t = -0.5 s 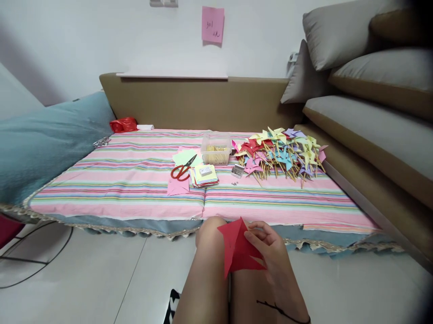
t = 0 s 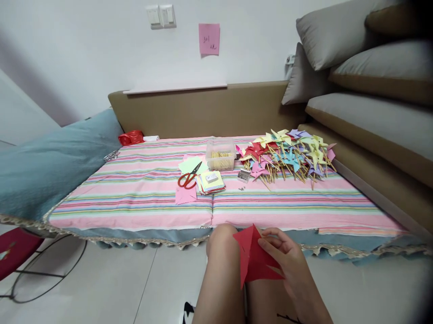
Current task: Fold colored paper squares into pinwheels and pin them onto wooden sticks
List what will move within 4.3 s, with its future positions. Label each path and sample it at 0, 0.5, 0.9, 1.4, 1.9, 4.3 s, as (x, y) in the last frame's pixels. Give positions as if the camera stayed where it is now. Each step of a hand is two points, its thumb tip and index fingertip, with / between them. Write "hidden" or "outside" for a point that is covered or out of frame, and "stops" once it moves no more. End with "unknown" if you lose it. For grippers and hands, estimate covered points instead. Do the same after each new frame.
red paper square: (254, 256) (257, 240) (260, 251) (249, 241) (249, 245) (234, 222)
right hand: (260, 237)/(264, 235) (267, 236)/(271, 235) (271, 230)/(275, 230) (270, 228)/(273, 226) (268, 230)/(276, 224) (287, 247)/(294, 224)

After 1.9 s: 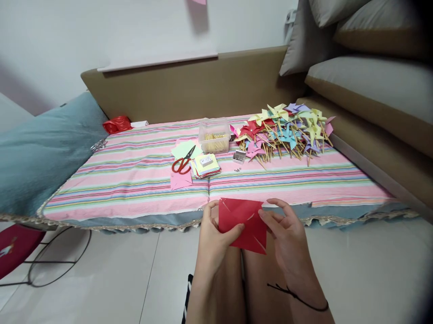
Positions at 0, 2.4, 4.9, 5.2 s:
red paper square: (242, 223) (226, 203) (228, 203) (238, 211)
left hand: (245, 222)/(223, 203) (228, 214)/(214, 199) (228, 218)/(217, 203) (239, 224)/(230, 206)
right hand: (260, 208)/(269, 202) (279, 223)/(287, 200) (280, 235)/(285, 207) (255, 212)/(267, 195)

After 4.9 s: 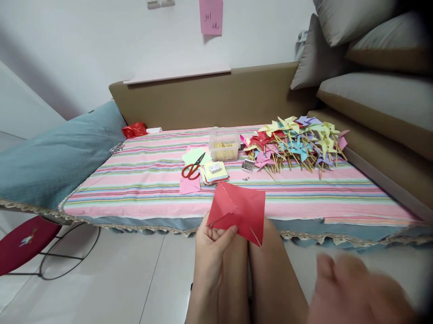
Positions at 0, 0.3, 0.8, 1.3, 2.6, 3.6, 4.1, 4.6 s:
red paper square: (238, 211) (247, 219) (246, 229) (248, 232) (247, 230) (248, 235) (249, 236) (248, 239)
left hand: (238, 225)/(227, 209) (249, 231)/(240, 213) (245, 225)/(234, 214) (248, 227)/(239, 215) (249, 230)/(237, 217) (241, 225)/(242, 219) (248, 229)/(245, 233) (246, 228)/(244, 227)
right hand: (291, 247)/(296, 219) (265, 222)/(277, 205) (268, 225)/(273, 208) (269, 224)/(267, 220) (255, 230)/(265, 213) (254, 231)/(264, 211) (254, 233)/(264, 212) (252, 235)/(261, 213)

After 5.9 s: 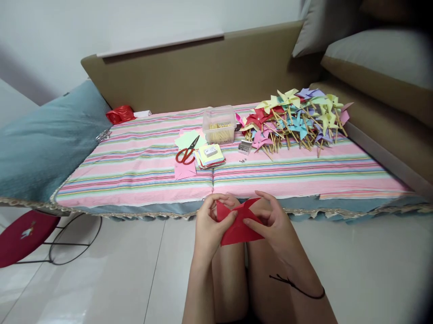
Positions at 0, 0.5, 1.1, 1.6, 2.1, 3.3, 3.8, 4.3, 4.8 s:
left hand: (237, 211)/(228, 200) (238, 212)/(232, 201) (232, 211)/(242, 203) (244, 214)/(244, 206) (242, 209)/(225, 192) (241, 212)/(221, 197) stops
right hand: (245, 216)/(255, 193) (248, 215)/(256, 194) (248, 214)/(260, 192) (249, 215)/(260, 192) (253, 212)/(264, 193) (245, 214)/(258, 194) stops

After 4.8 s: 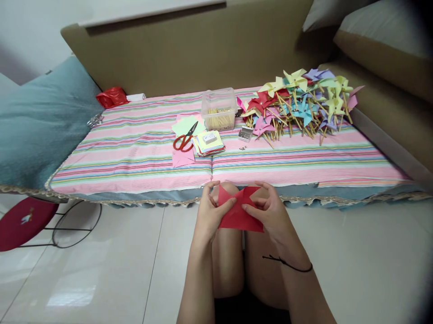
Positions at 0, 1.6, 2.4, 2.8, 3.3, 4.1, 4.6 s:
red paper square: (239, 208) (239, 207) (229, 190) (227, 189) (231, 189) (238, 190) (239, 191)
left hand: (238, 197)/(221, 183) (240, 206)/(221, 186) (227, 188)/(208, 187) (226, 187)/(205, 186) (232, 189)/(211, 189) (238, 190)/(214, 189) (240, 191)/(215, 188)
right hand: (244, 202)/(255, 184) (248, 200)/(257, 182) (251, 191)/(244, 188) (246, 193)/(245, 190) (240, 194)/(245, 193) (244, 191)/(261, 181) (247, 191)/(266, 182)

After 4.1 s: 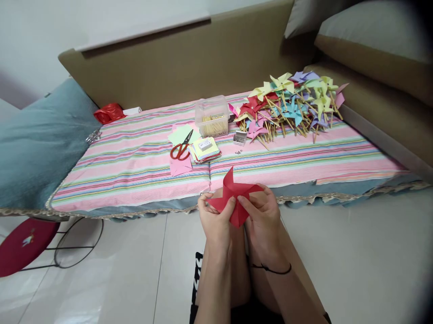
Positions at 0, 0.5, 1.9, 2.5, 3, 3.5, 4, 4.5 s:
red paper square: (234, 195) (236, 197) (239, 210) (220, 197) (216, 193) (220, 191) (219, 195) (224, 196)
left hand: (234, 196)/(212, 197) (236, 196)/(212, 196) (241, 207)/(220, 190) (217, 195)/(197, 195) (212, 195)/(194, 198) (219, 195)/(199, 197) (216, 195)/(197, 200) (224, 195)/(204, 200)
right hand: (240, 196)/(257, 184) (243, 196)/(262, 185) (241, 207)/(253, 188) (261, 197)/(266, 180) unknown

